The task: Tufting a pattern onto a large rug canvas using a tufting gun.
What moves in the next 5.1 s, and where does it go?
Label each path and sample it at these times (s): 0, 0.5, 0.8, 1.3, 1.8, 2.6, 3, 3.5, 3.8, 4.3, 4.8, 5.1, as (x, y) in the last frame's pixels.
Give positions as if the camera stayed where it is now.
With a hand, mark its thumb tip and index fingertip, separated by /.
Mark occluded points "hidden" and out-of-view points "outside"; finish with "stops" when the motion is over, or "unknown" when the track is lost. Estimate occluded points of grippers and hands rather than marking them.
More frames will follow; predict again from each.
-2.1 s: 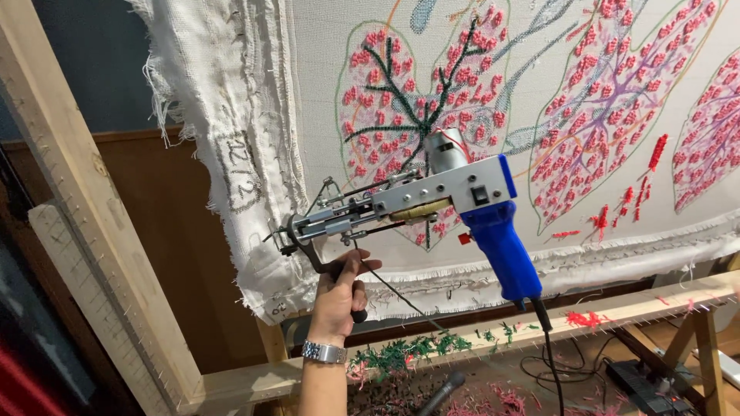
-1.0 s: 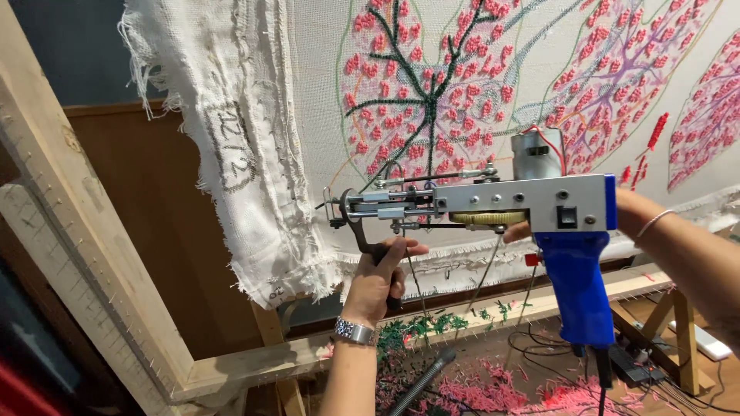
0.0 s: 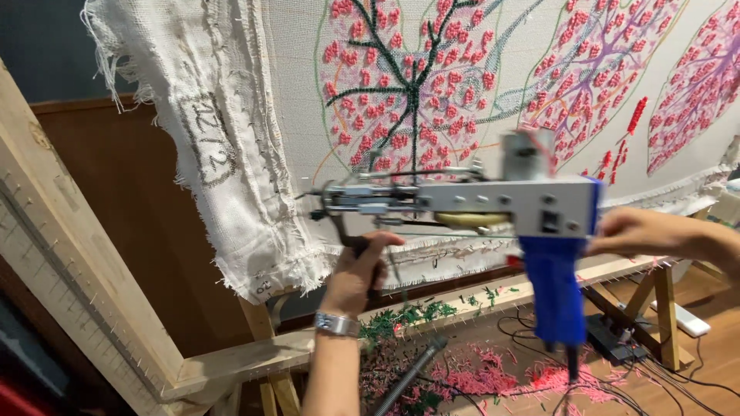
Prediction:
blue and silver tufting gun: (480, 199) (394, 177) (423, 188) (456, 207) (483, 208) (538, 220) (537, 217) (523, 204) (533, 206) (536, 211) (539, 211) (542, 208)
dark green yarn strand: (397, 277) (394, 256) (569, 92) (478, 284) (402, 292) (396, 314) (407, 332) (426, 302) (427, 310) (436, 301) stops
left hand: (379, 238)/(394, 245) (320, 231)/(335, 234) (340, 229)/(356, 237) (361, 233)/(372, 241) (374, 231)/(386, 238) (420, 248)/(429, 253) (424, 249)/(427, 252) (419, 244)/(432, 249) (425, 244)/(435, 249) (430, 242)/(438, 259) (432, 241)/(444, 256) (432, 239)/(444, 254)
right hand: (587, 249)/(565, 234) (672, 154)/(651, 146) (608, 95)/(600, 95) (547, 161)/(556, 166) (568, 239)/(529, 232) (571, 275)/(562, 273) (568, 269)/(557, 267) (591, 241)/(553, 250) (579, 244)/(558, 254) (574, 254)/(566, 252) (580, 247)/(567, 246) (580, 246)/(568, 244)

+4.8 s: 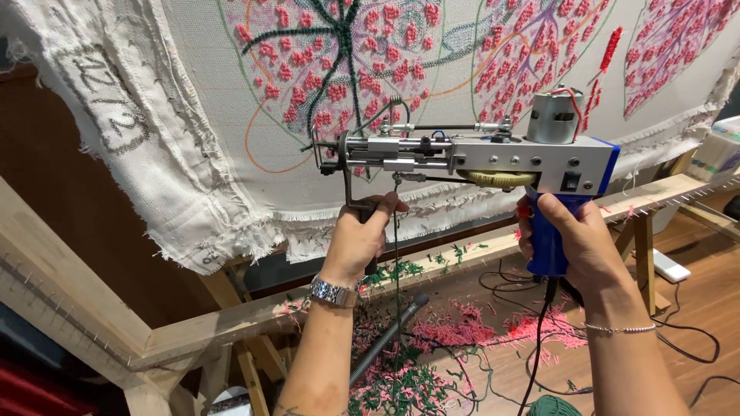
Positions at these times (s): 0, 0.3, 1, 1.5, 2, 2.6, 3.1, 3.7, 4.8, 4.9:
blue and silver tufting gun: (503, 159) (505, 156) (504, 156) (503, 158) (504, 161) (505, 170) (528, 188) (532, 179) stops
dark green yarn strand: (397, 260) (395, 257) (393, 257) (395, 255) (397, 259) (396, 269) (416, 267) (425, 264) stops
left hand: (391, 196)/(406, 211) (390, 194)/(404, 209) (388, 194)/(402, 208) (387, 194)/(401, 207) (396, 210)/(405, 212) (409, 221)/(405, 215) (313, 172)/(347, 177) (348, 176)/(365, 162) (357, 164)/(367, 165) (359, 164)/(366, 164)
right hand: (544, 197)/(535, 197) (543, 196)/(535, 194) (541, 195)/(533, 193) (540, 196)/(532, 194) (543, 199)/(535, 198) (545, 203)/(540, 195) (570, 215)/(552, 207) (572, 207)/(540, 216) stops

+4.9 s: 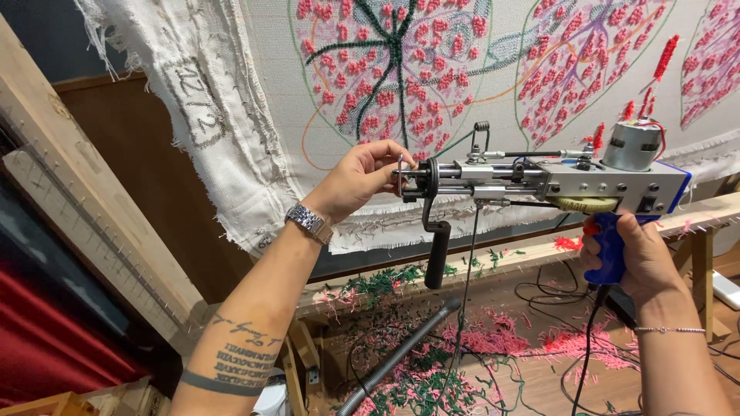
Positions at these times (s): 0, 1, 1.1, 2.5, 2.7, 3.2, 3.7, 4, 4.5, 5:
blue and silver tufting gun: (585, 186) (587, 182) (585, 182) (581, 175) (575, 173) (581, 185) (599, 208) (601, 205) (582, 210) (571, 204)
dark green yarn strand: (469, 266) (471, 261) (470, 262) (465, 259) (459, 257) (463, 263) (486, 259) (487, 262) (479, 259) (479, 256)
left hand: (405, 165)/(412, 166) (403, 159)/(408, 160) (399, 156)/(410, 155) (430, 187)/(463, 196) (410, 203)/(454, 199) (466, 228)/(450, 246) (488, 228)/(471, 247) (489, 218)/(475, 238) (480, 212)/(473, 230) (472, 213)/(464, 237)
right hand: (631, 219)/(593, 222) (633, 216)/(598, 218) (632, 217)/(598, 218) (634, 212)/(604, 205) (627, 211)/(604, 202) (628, 228)/(613, 221) (636, 258)/(610, 249) (638, 262)/(617, 251) (616, 272)/(608, 252) (601, 265)/(599, 248)

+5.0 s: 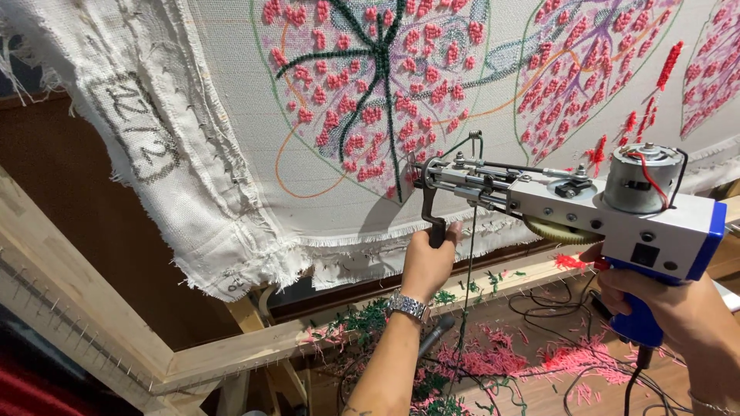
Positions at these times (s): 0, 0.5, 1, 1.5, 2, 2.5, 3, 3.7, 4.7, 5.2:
blue and silver tufting gun: (564, 211) (548, 208) (503, 208) (481, 209) (470, 206) (465, 203) (482, 201) (557, 207) (611, 186) (597, 207)
dark green yarn strand: (469, 272) (461, 268) (457, 272) (448, 275) (459, 259) hidden hidden (466, 279) (480, 264) (466, 287)
left hand: (460, 225)/(452, 251) (453, 220)/(441, 247) (421, 217)/(405, 229) (404, 212)/(395, 217) (401, 210)/(390, 210) (395, 208)/(383, 209) (391, 203)/(379, 203) (468, 233)/(482, 216) (493, 231)/(498, 235) (480, 255)/(481, 261)
right hand: (601, 276)/(596, 257) (589, 275)/(589, 260) (532, 283)/(543, 255) (526, 288)/(532, 259) (530, 288)/(544, 267) (531, 296)/(533, 266) (517, 285)/(523, 252) (611, 289)/(604, 272) (658, 274)/(612, 237) unknown

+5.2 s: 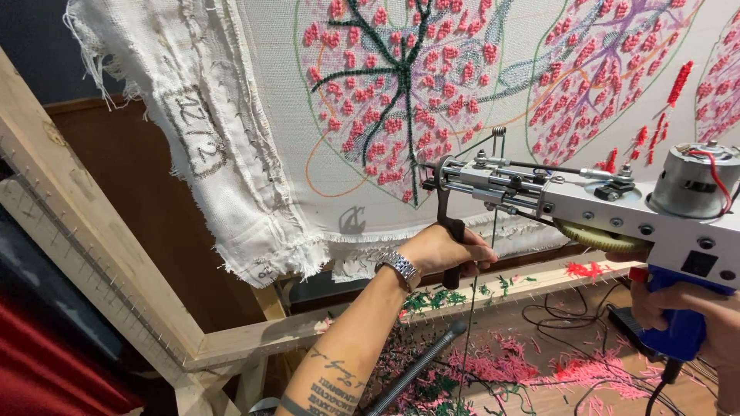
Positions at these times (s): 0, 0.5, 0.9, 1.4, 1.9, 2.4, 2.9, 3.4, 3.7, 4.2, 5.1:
blue and silver tufting gun: (604, 213) (579, 219) (541, 220) (534, 215) (501, 201) (484, 212) (480, 208) (483, 201) (487, 195) (487, 191) (627, 191)
dark green yarn strand: (475, 283) (461, 291) (462, 284) (456, 274) (447, 265) (443, 268) (445, 261) (447, 266) (448, 270) (450, 275) (512, 247)
left hand: (490, 253)/(490, 259) (473, 259)/(476, 263) (473, 225)/(472, 237) (466, 221)/(464, 230) (434, 206)/(421, 217) (403, 196)/(384, 202) (401, 190)/(385, 200) (407, 183)/(390, 195) (409, 177)/(392, 185) (410, 175)/(395, 190) (421, 158)/(418, 126)

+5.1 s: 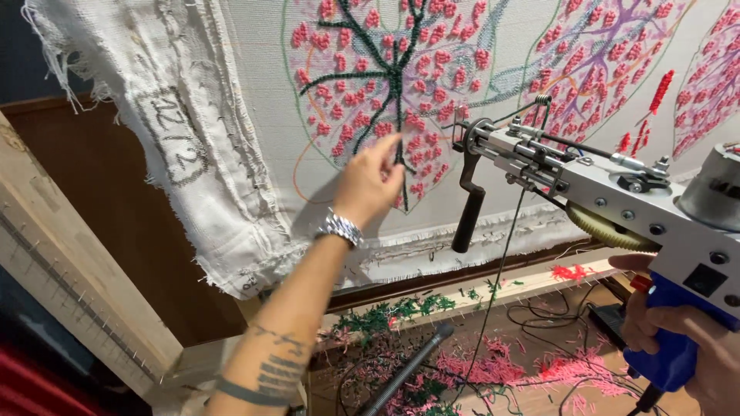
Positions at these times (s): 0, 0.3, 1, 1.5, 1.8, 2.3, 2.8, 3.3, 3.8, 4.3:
blue and silver tufting gun: (619, 202) (629, 192) (642, 182) (643, 182) (635, 183) (625, 188) (594, 214) (595, 226) (590, 231) (579, 223)
dark green yarn strand: (504, 260) (508, 255) (527, 253) (526, 254) (524, 255) (522, 258) (503, 280) (480, 292) (470, 304) (474, 293)
left hand: (408, 169)/(406, 137) (383, 165)/(395, 131) (400, 170)/(383, 161) (379, 153)/(376, 155) (380, 163)/(378, 164) (393, 191)/(379, 132) (459, 234)/(436, 214) (486, 240)/(488, 240) (487, 250)/(485, 254) (487, 228)/(478, 227)
right hand: (653, 315)/(628, 272) (664, 310)/(629, 268) (679, 306)/(639, 265) (680, 305)/(639, 264) (675, 305)/(635, 264) (668, 306)/(633, 262) (660, 319)/(622, 276) (668, 320)/(619, 288) (661, 324)/(607, 280) unknown

